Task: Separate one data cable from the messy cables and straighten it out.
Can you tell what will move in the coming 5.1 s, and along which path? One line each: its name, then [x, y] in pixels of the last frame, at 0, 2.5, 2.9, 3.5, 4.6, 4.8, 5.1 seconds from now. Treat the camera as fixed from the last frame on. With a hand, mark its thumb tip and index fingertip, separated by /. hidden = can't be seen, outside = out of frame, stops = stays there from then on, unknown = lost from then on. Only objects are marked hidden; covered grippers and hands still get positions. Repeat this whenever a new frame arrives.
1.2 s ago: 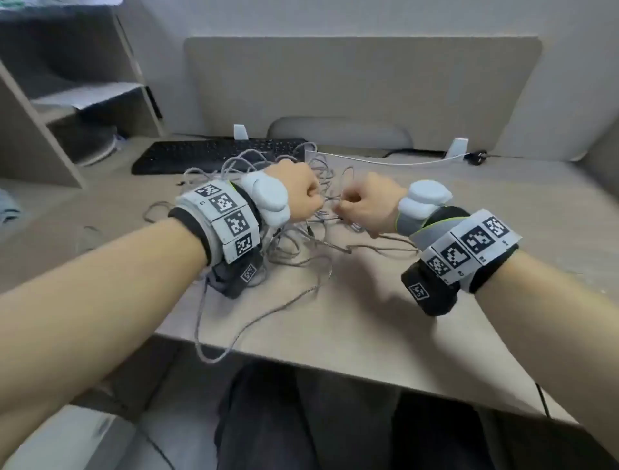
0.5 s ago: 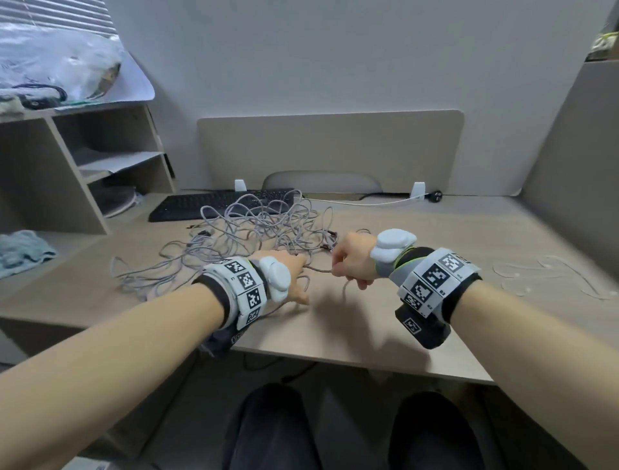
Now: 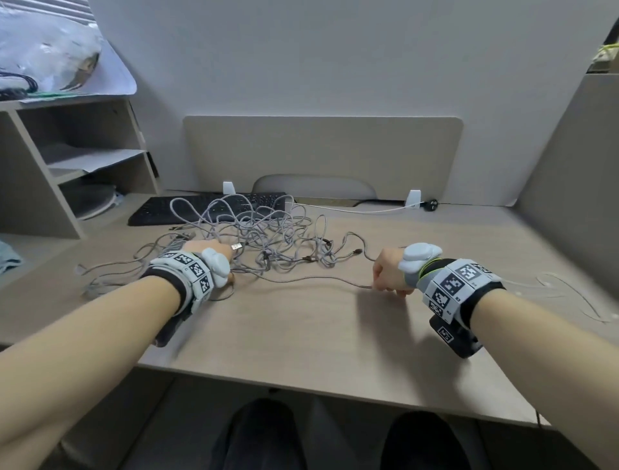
grey braided data cable: [329, 278] [318, 249] [297, 255] [303, 266] [362, 249] [355, 260] [322, 256]
tangled pile of grey cables: [242, 242] [184, 244] [176, 251] [172, 245] [171, 245] [173, 245] [177, 247]
left hand: [229, 274]/[225, 264] [278, 268]/[285, 247] [245, 283]/[242, 262] [250, 260]/[256, 244] [295, 248]/[295, 246] [292, 260]/[292, 262] [298, 262]/[300, 262]
right hand: [379, 286]/[382, 291] [325, 253]/[330, 234] [315, 257]/[311, 252] [310, 268]/[322, 266] [387, 251]/[385, 259] [378, 257]/[375, 252] [326, 270]/[327, 266]

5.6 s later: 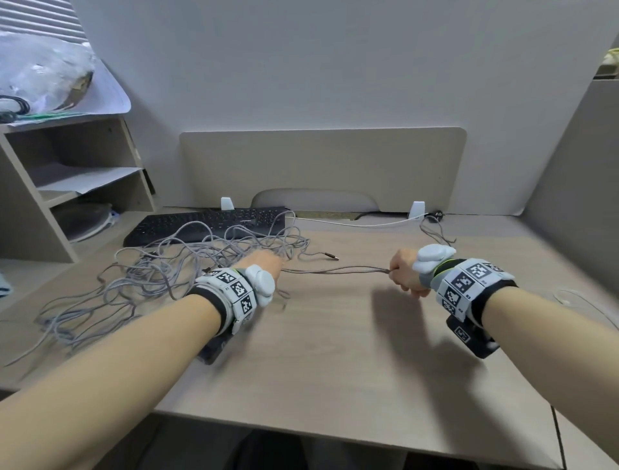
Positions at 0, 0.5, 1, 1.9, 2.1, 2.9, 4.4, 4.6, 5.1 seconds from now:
grey braided data cable: [363, 269] [326, 276] [370, 271] [307, 281] [303, 281] [324, 294] [330, 286] [343, 286] [306, 291]
tangled pile of grey cables: [164, 273] [167, 274] [155, 279] [153, 291] [154, 290] [177, 272] stops
left hand: [263, 278]/[267, 274] [301, 280]/[301, 278] [290, 268]/[289, 269] [272, 292]/[263, 261] [272, 322]/[246, 283] [265, 294]/[272, 276] [256, 296]/[273, 283] [258, 293]/[273, 279] [277, 287]/[282, 283]
right hand: [398, 274]/[401, 286] [325, 289]/[330, 276] [397, 278]/[397, 282] [318, 281]/[321, 294] [301, 285]/[319, 292] [347, 292]/[339, 301] [339, 285]/[352, 297] [357, 288]/[367, 299] [302, 306]/[310, 305]

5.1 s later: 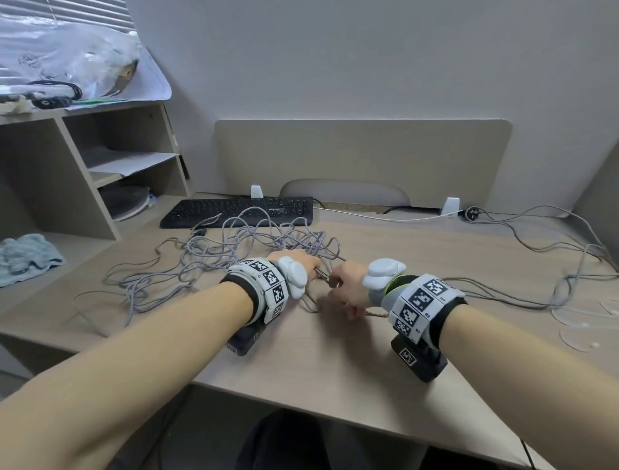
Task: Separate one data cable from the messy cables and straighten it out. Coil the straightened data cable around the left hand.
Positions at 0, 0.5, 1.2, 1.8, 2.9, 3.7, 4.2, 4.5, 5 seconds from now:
grey braided data cable: [334, 281] [382, 283] [350, 270] [400, 267] [402, 291] [369, 241] [376, 208] [365, 214] [357, 216]
left hand: [304, 275]/[309, 272] [274, 272]/[280, 268] [339, 297]/[325, 263] [310, 274]/[312, 277] [333, 258]/[323, 264] [352, 206]/[348, 222] [371, 194]/[378, 202] [366, 182]/[358, 200] [338, 173]/[328, 187]
right hand: [329, 295]/[337, 295] [399, 290]/[399, 296] [354, 271]/[364, 280] [401, 280]/[408, 265] [419, 283]/[412, 294] [373, 266]/[374, 261] [386, 231]/[387, 244] [380, 232]/[388, 244] [405, 222]/[409, 238]

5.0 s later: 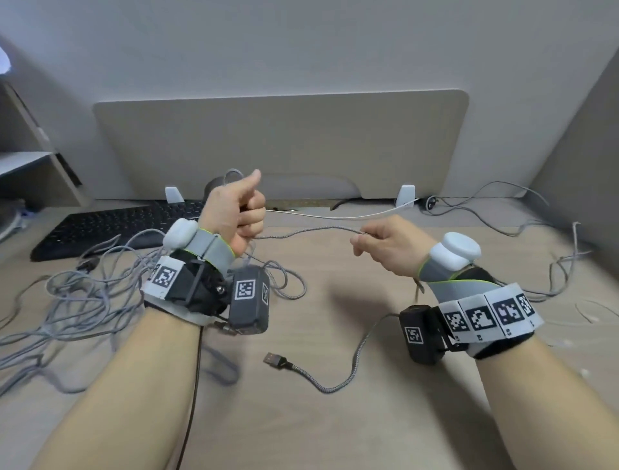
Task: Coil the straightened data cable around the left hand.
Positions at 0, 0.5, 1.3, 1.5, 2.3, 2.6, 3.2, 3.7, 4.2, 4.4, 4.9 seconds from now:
grey braided data cable: [290, 233] [319, 231] [307, 200] [296, 211] [324, 238] [291, 209] [312, 245] [257, 209] [290, 225] [310, 237] [318, 246]
left hand: [259, 175]/[243, 197] [338, 238]/[311, 252] [314, 189]/[325, 209] [322, 192]/[309, 207] [345, 242]/[345, 251] [309, 203]/[315, 220] [327, 191]/[325, 229] [254, 170]/[254, 188] [324, 210]/[307, 222] [343, 240]/[343, 243] [349, 240]/[342, 250]
right hand: [353, 234]/[360, 255] [357, 206]/[362, 231] [339, 226]/[342, 244] [323, 235]/[334, 257] [354, 222]/[362, 240] [361, 212]/[359, 231] [335, 232]/[328, 245] [343, 228]/[346, 247] [348, 232]/[350, 248] [350, 222]/[354, 239] [350, 224]/[355, 241]

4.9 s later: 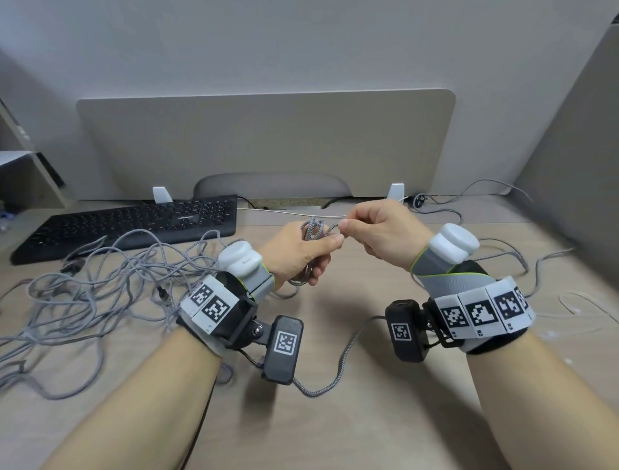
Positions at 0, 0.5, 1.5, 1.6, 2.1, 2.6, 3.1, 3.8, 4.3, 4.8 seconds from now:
grey braided data cable: [309, 244] [270, 217] [243, 209] [265, 214] [305, 235] [293, 226] [283, 223] [300, 223] [284, 216] [301, 229]
left hand: [341, 237]/[334, 248] [296, 186]/[275, 215] [272, 182]/[245, 198] [298, 195]/[273, 208] [331, 240]/[315, 236] [314, 192]/[298, 219] [304, 204]/[289, 217] [332, 227]/[315, 222] [302, 219]/[298, 211] [330, 201]/[310, 222]
right hand: [341, 221]/[347, 238] [344, 212]/[346, 231] [330, 236]/[337, 256] [331, 235]/[338, 254] [337, 221]/[344, 241] [340, 211]/[344, 227] [303, 244]/[300, 254] [336, 231]/[339, 244] [341, 226]/[346, 241] [331, 219]/[335, 233]

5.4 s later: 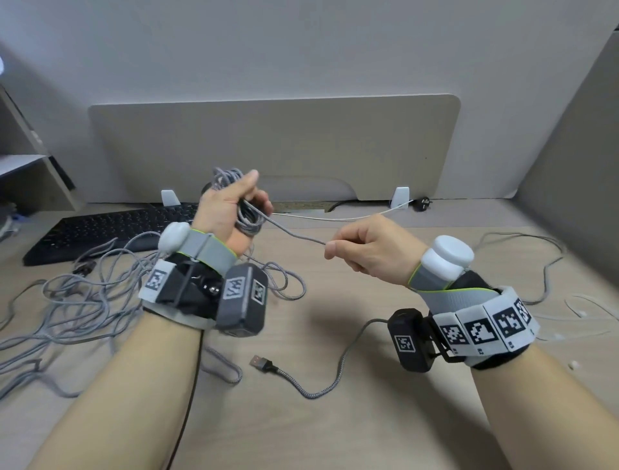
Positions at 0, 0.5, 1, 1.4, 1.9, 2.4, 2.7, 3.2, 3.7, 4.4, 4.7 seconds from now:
grey braided data cable: [240, 202] [307, 233] [303, 225] [299, 229] [279, 219] [275, 211] [320, 234] [301, 222] [309, 238] [240, 197] [302, 224]
left hand: [257, 174]/[245, 189] [340, 237]/[330, 231] [332, 233]/[317, 232] [334, 205]/[307, 223] [299, 204]/[290, 211] [307, 197]/[290, 208] [353, 235]/[335, 238] [324, 220]/[309, 221] [323, 193]/[323, 225] [252, 175]/[251, 186] [327, 219]/[323, 224]
right hand: [328, 243]/[334, 261] [345, 228]/[348, 246] [351, 223]/[354, 243] [354, 213]/[353, 235] [320, 251]/[319, 270] [345, 241]/[348, 259] [350, 226]/[354, 244] [350, 224]/[353, 244] [342, 221]/[341, 243] [338, 233]/[338, 251] [342, 234]/[348, 253]

